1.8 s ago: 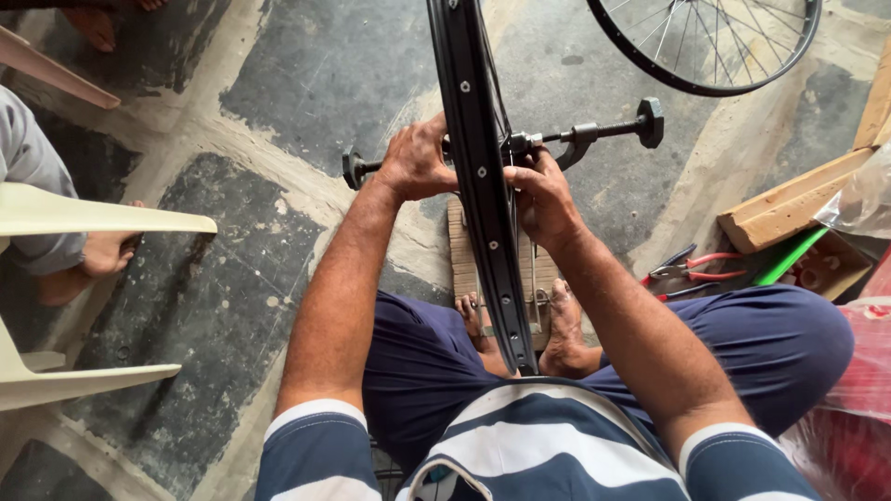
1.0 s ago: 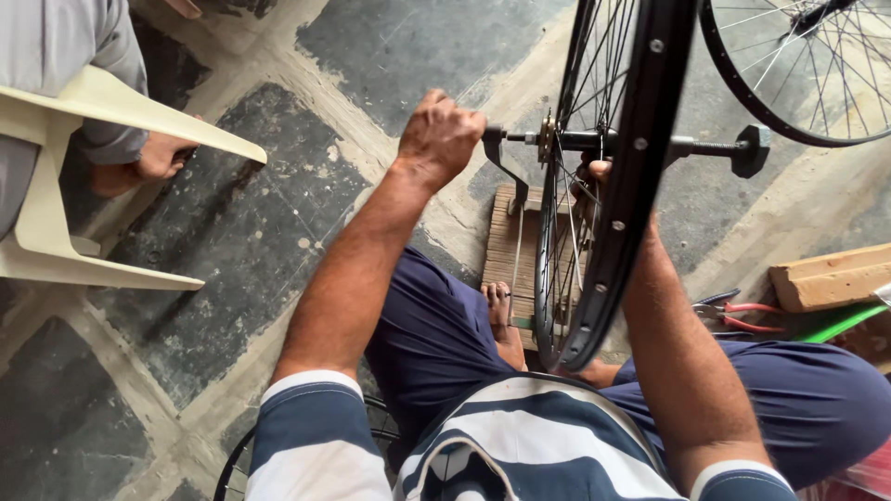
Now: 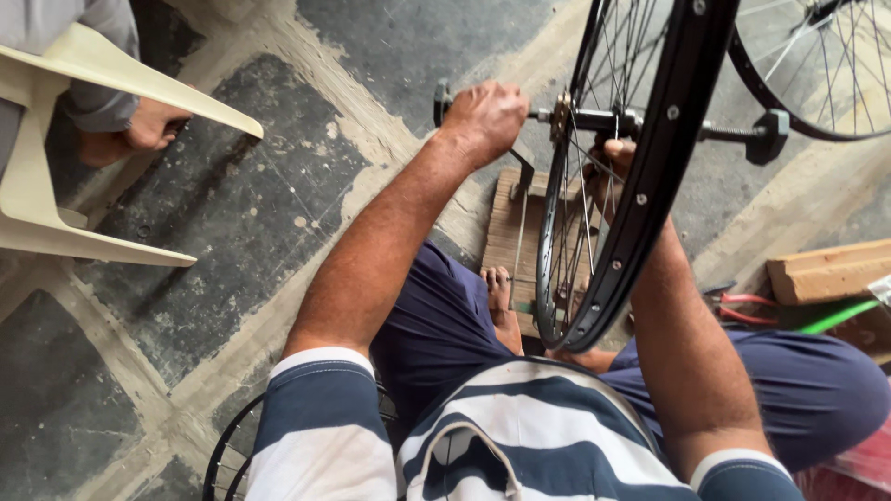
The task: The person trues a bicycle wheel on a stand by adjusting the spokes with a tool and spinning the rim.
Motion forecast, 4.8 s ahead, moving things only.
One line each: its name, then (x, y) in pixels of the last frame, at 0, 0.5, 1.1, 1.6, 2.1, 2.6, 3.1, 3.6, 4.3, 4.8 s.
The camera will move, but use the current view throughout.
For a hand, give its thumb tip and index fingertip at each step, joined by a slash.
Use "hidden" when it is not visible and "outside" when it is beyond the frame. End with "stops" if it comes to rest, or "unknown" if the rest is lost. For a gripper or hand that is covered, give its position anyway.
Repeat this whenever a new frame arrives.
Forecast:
black spoked bicycle wheel with sprocket: (610, 122) (614, 113) (612, 126) (630, 167) (620, 121) (603, 103) (603, 103) (603, 103) (615, 122) (614, 122)
black truing stand screw knob: (443, 103) (437, 99) (441, 106) (443, 96) (446, 85) (446, 85) (446, 85) (446, 85) (439, 103) (438, 98)
left hand: (512, 110)/(508, 118) (451, 77)/(448, 78) (468, 118)/(435, 75) (510, 257)/(507, 254) (505, 252)/(503, 247) (503, 246)/(498, 249) (503, 251)/(503, 248) (507, 255)/(504, 259) (480, 50)/(452, 41) (499, 78)/(470, 77)
right hand: (611, 144)/(607, 145) (612, 138)/(614, 139) (612, 142)/(613, 141) (648, 169)/(668, 137) (633, 246)/(647, 206) (701, 111)/(746, 64) (702, 85)/(723, 77) (702, 98)/(733, 73) (593, 138)/(595, 154) (598, 131)/(592, 146)

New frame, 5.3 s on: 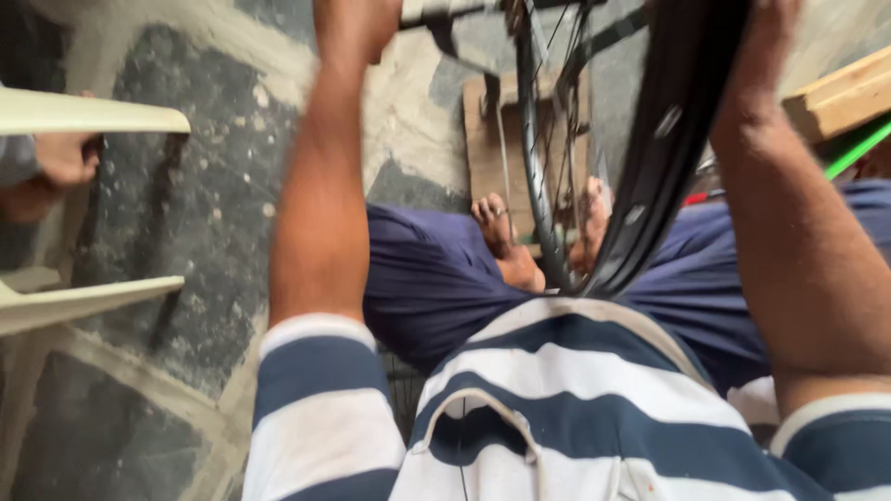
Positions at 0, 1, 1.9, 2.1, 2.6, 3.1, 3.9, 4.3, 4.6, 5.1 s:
black truing stand screw knob: (373, 28) (382, 15) (366, 0) (367, 37) (369, 34) (375, 17) (387, 13) (398, 6) (383, 25) (374, 26)
left hand: outside/(382, 15) outside outside outside outside outside outside outside outside outside

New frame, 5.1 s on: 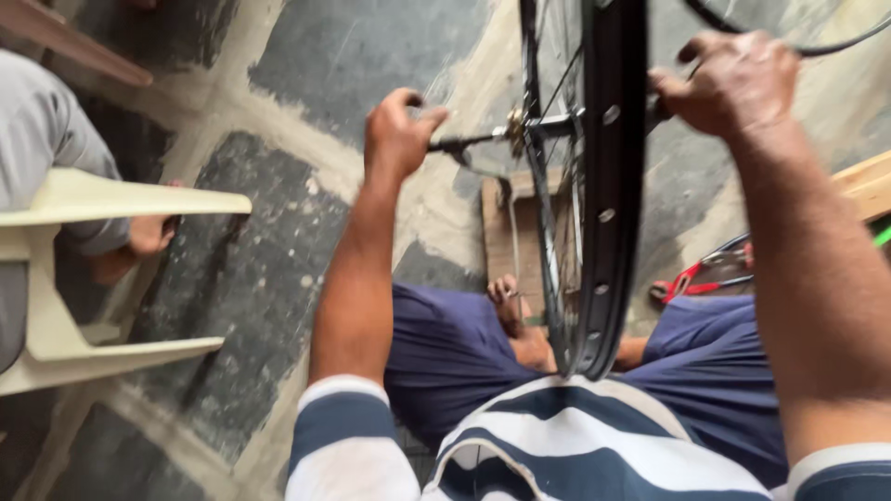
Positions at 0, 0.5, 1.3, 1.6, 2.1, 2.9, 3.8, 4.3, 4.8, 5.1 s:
black spoked bicycle wheel with sprocket: (578, 125) (578, 125) (578, 125) (578, 125) (578, 125) (578, 125) (541, 121) (545, 90) (550, 99) (554, 95)
black truing stand screw knob: (411, 132) (384, 137) stops
left hand: (450, 103)/(427, 97) (501, 138)/(486, 116) (489, 129)/(475, 88) (493, 133)/(476, 98) (489, 128)/(476, 96) (492, 124)/(481, 103) (518, 160)/(530, 79) (465, 283)/(483, 285) (544, 337)/(526, 307) (538, 317)/(527, 313)
right hand: (653, 79)/(691, 60) (610, 114)/(612, 116) (626, 128)/(622, 109) (608, 97)/(616, 81) (597, 127)/(620, 78) (610, 144)/(607, 102) (588, 104)/(591, 94) (589, 81)/(601, 84) (589, 84)/(595, 86) (586, 75)/(603, 88)

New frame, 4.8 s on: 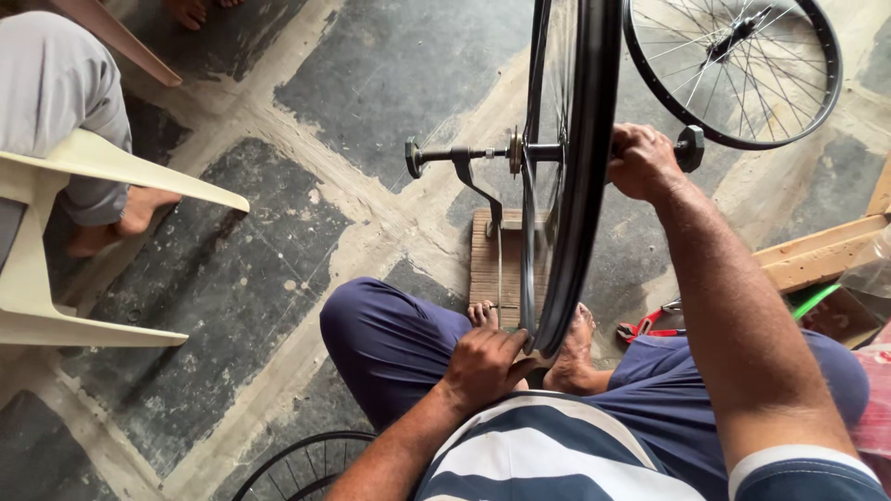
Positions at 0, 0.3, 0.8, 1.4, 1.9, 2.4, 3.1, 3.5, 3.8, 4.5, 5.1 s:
black spoked bicycle wheel with sprocket: (564, 152) (566, 150) (563, 149) (544, 149) (534, 161) (534, 161) (534, 161) (554, 165) (538, 156) stops
red-handled pliers: hidden hidden hidden hidden (726, 316) (722, 316) (684, 280) (744, 274) (821, 292) (843, 345) (717, 379)
red adjustable pliers with dark blue grips: (650, 323) (650, 323) (650, 323) (650, 323) (650, 323) (650, 323) (642, 322) (675, 306) (746, 408) (714, 400) (726, 396)
left hand: (541, 363)/(525, 334) (535, 344)/(525, 340) (532, 343)/(522, 343) (536, 336)/(524, 337) (407, 277)/(397, 264) (405, 287)/(392, 276) (419, 299)/(405, 289) (578, 417)/(572, 411) (671, 412)/(659, 364) (667, 385)/(669, 366) (672, 416)/(676, 373)
right hand: (592, 149)/(596, 152) (590, 142)/(602, 155) (587, 148)/(599, 151) (582, 149)/(586, 137) (636, 262)/(665, 260) (673, 317)/(711, 348) (642, 287)/(669, 305) (722, 258)/(708, 266) (765, 289)/(723, 286) (722, 337)/(747, 320) (640, 390)/(652, 360)

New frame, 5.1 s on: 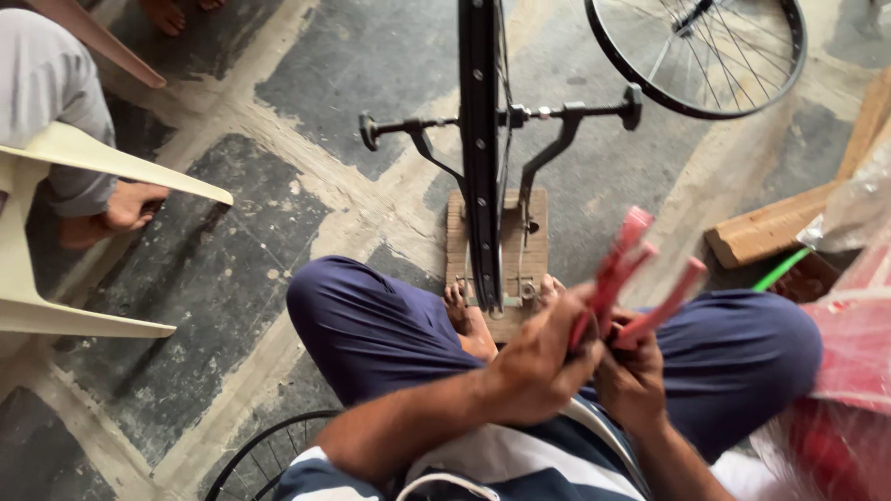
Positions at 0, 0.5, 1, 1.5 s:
red-handled pliers: (643, 306) (583, 201) (590, 242) (571, 239)
red adjustable pliers with dark blue grips: (601, 285) (333, 203) (380, 166) (394, 150)
left hand: (599, 343)/(602, 301) (381, 243)/(374, 209) (454, 220)/(453, 204) (471, 205)/(464, 191)
right hand: (598, 341)/(608, 312) (602, 237)/(609, 220) (613, 252)/(616, 241) (613, 255)/(614, 246)

